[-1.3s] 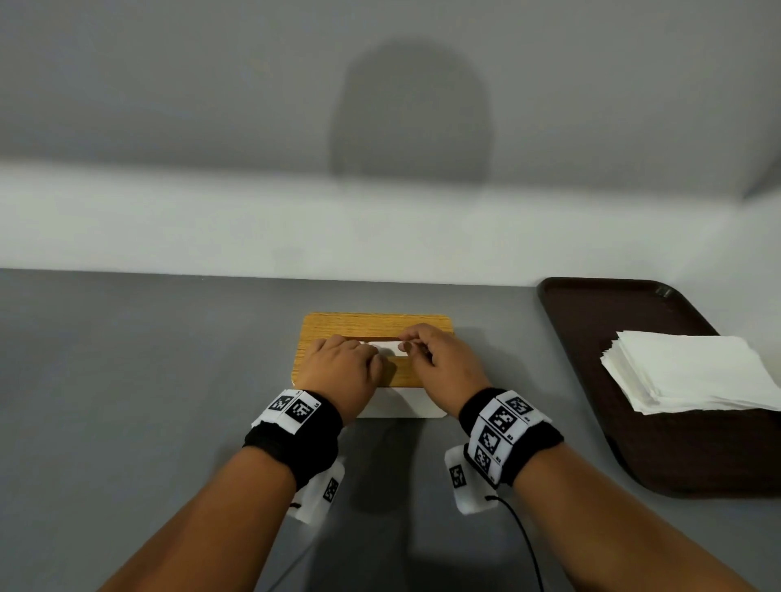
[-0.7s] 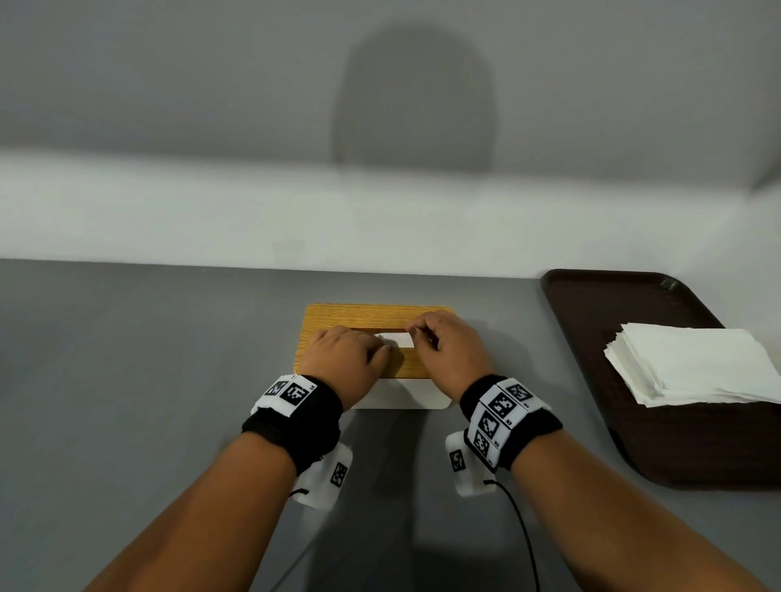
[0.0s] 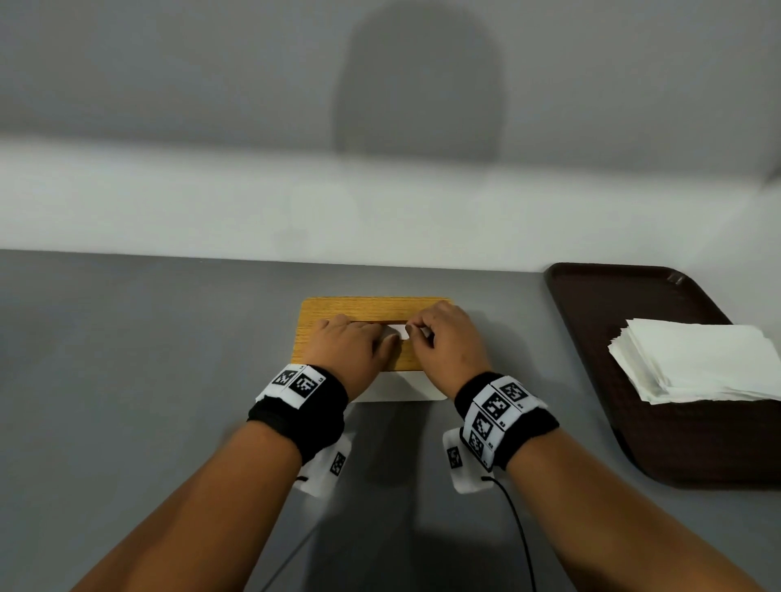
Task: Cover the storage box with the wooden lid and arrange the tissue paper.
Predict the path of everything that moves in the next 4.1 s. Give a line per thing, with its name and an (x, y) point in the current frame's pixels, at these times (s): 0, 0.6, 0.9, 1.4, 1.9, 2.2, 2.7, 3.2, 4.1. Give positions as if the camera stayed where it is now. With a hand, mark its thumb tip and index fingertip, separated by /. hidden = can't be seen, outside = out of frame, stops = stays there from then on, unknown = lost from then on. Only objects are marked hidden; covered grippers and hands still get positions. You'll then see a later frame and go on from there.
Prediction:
white tissue sheet: (398, 331) (400, 330) (381, 326) (383, 320) (386, 318) (386, 318) (388, 321) (381, 318) (381, 317)
left hand: (392, 334)/(388, 342) (384, 330)/(390, 329) (373, 340)/(368, 319) (372, 333)/(360, 322) (360, 310)/(358, 315) (351, 323)/(339, 315) (350, 328)/(330, 320) (335, 328)/(328, 318) (327, 318)/(319, 304)
right hand: (411, 326)/(409, 332) (401, 329)/(395, 322) (401, 330)/(401, 332) (393, 333)/(398, 324) (410, 326)/(415, 308) (413, 322)/(419, 314) (416, 318)/(420, 317) (424, 314)/(424, 313) (430, 306)/(438, 319)

